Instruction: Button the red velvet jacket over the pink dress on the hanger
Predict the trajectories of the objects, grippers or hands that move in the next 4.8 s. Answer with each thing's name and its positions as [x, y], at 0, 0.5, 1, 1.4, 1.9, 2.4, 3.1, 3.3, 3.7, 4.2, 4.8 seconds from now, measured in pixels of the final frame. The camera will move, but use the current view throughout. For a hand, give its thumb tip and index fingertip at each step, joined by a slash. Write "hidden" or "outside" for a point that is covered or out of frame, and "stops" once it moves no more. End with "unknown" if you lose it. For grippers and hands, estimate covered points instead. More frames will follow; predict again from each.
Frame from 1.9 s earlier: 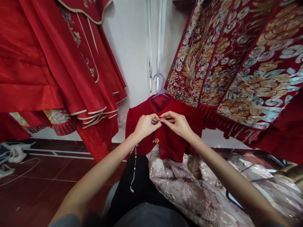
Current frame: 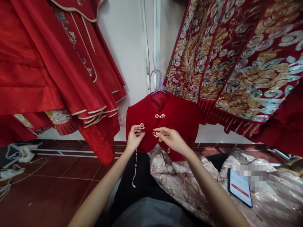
left hand: [145, 133]/[140, 127] [146, 131]/[146, 126] [151, 136]/[148, 126] [147, 131]/[145, 125] [145, 129]/[145, 126] [135, 140]/[137, 137] [146, 149]/[146, 144] [147, 150]/[147, 143] [148, 150]/[147, 144] [146, 147]/[147, 145] [146, 146]/[147, 144]
right hand: [157, 134]/[154, 131] [152, 128]/[149, 127] [153, 127]/[151, 126] [150, 127]/[148, 126] [148, 126]/[145, 125] [160, 133]/[158, 134] [155, 146]/[156, 144] [156, 148]/[156, 145] [150, 145]/[151, 144] [149, 144]/[148, 143] [148, 142]/[148, 142]

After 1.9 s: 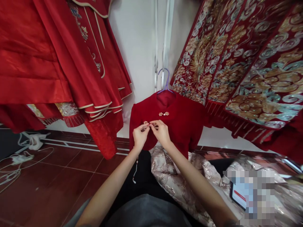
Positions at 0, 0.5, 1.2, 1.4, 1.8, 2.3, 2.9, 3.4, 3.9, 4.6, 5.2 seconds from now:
red velvet jacket: [166, 122] [166, 122] [165, 124] [165, 123] [165, 123] [165, 123] [165, 122] [166, 121] [158, 120] [155, 121] [158, 122]
left hand: [149, 127]/[149, 124] [138, 137]/[140, 135] [149, 147]/[149, 142] [149, 148]/[150, 142] [150, 148]/[150, 142] [149, 145]/[149, 143] [149, 144]/[149, 142] [153, 138]/[153, 137] [149, 140]/[150, 137] [147, 139]/[146, 138] [149, 141]/[147, 139]
right hand: [152, 125]/[150, 123] [163, 132]/[162, 133] [157, 145]/[158, 143] [158, 147]/[159, 144] [153, 143]/[153, 142] [152, 142]/[151, 142] [151, 140]/[151, 140] [155, 138]/[153, 136] [152, 135]/[153, 133] [149, 140]/[148, 134] [197, 210]/[184, 165]

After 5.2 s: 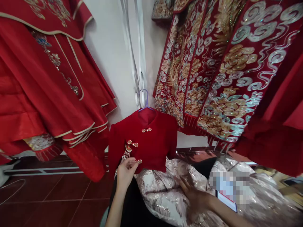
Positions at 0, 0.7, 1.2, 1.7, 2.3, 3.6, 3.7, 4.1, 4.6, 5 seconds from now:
pink brocade dress: [168, 192] [170, 197] [180, 211] [168, 197] stops
left hand: [137, 163]/[136, 161] [139, 164]/[137, 162] [153, 168]/[148, 158] [148, 169]/[146, 159] [136, 150]/[137, 144] [145, 163]/[145, 162] [145, 163]/[146, 163] [146, 164]/[146, 163] [147, 163]/[147, 164] [150, 164]/[150, 165]
right hand: outside/[175, 179] outside/[174, 211] [185, 185]/[184, 183] [207, 173]/[209, 175] [148, 151]/[146, 151] [151, 155]/[150, 155] [150, 155]/[149, 156] [151, 156]/[150, 156] [152, 154]/[151, 154] [153, 152]/[152, 153]

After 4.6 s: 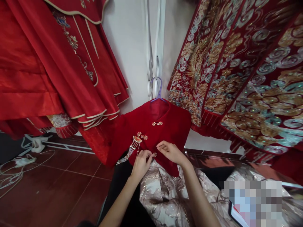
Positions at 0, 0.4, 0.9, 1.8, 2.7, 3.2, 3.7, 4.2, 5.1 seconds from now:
red velvet jacket: [154, 134] [153, 135] [153, 134] [154, 134] [155, 133] [154, 117] [154, 115] [154, 116] [128, 152]
pink brocade dress: [170, 195] [170, 195] [170, 195] [170, 195] [170, 195] [170, 195] [170, 195] [170, 195] [160, 172]
left hand: [152, 155]/[152, 156] [155, 157]/[155, 158] [153, 162]/[154, 163] [159, 127]/[158, 121] [158, 127]/[154, 127] [134, 122]/[131, 124] [129, 112]/[127, 113] [132, 112]/[126, 120] [119, 107]/[127, 118]
right hand: [158, 148]/[157, 147] [160, 146]/[159, 146] [164, 145]/[162, 144] [168, 140]/[167, 136] [170, 132]/[172, 125] [167, 123]/[180, 116] [179, 117]/[189, 111] [175, 116]/[183, 107] [184, 125]/[183, 120]

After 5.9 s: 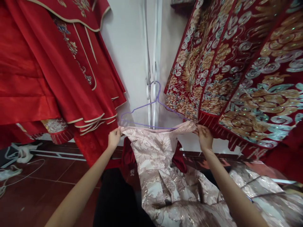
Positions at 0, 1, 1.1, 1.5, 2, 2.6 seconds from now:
pink brocade dress: [161, 177] [164, 184] [164, 184] [164, 180] [163, 179] [164, 175]
left hand: [121, 126]/[121, 134] [133, 119]/[134, 123] [133, 119]/[134, 123] [134, 119]/[137, 122] [122, 127]/[121, 128] [125, 120]/[125, 120]
right hand: [199, 125]/[198, 126] [199, 134]/[202, 129] [202, 131]/[206, 125] [182, 121]/[182, 117] [186, 118]/[187, 120] [185, 117]/[185, 118]

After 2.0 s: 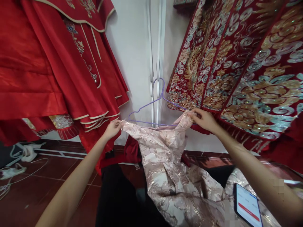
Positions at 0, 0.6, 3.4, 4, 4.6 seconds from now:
red velvet jacket: [133, 150] [133, 150] [128, 143] [191, 136] [160, 116]
left hand: [126, 124]/[124, 125] [128, 117]/[128, 117] [136, 127]/[135, 126] [129, 109]/[128, 112] [126, 111]/[125, 112]
right hand: [189, 114]/[190, 116] [188, 114]/[188, 115] [180, 130]/[181, 129] [190, 118]/[189, 119] [198, 110]/[201, 110]

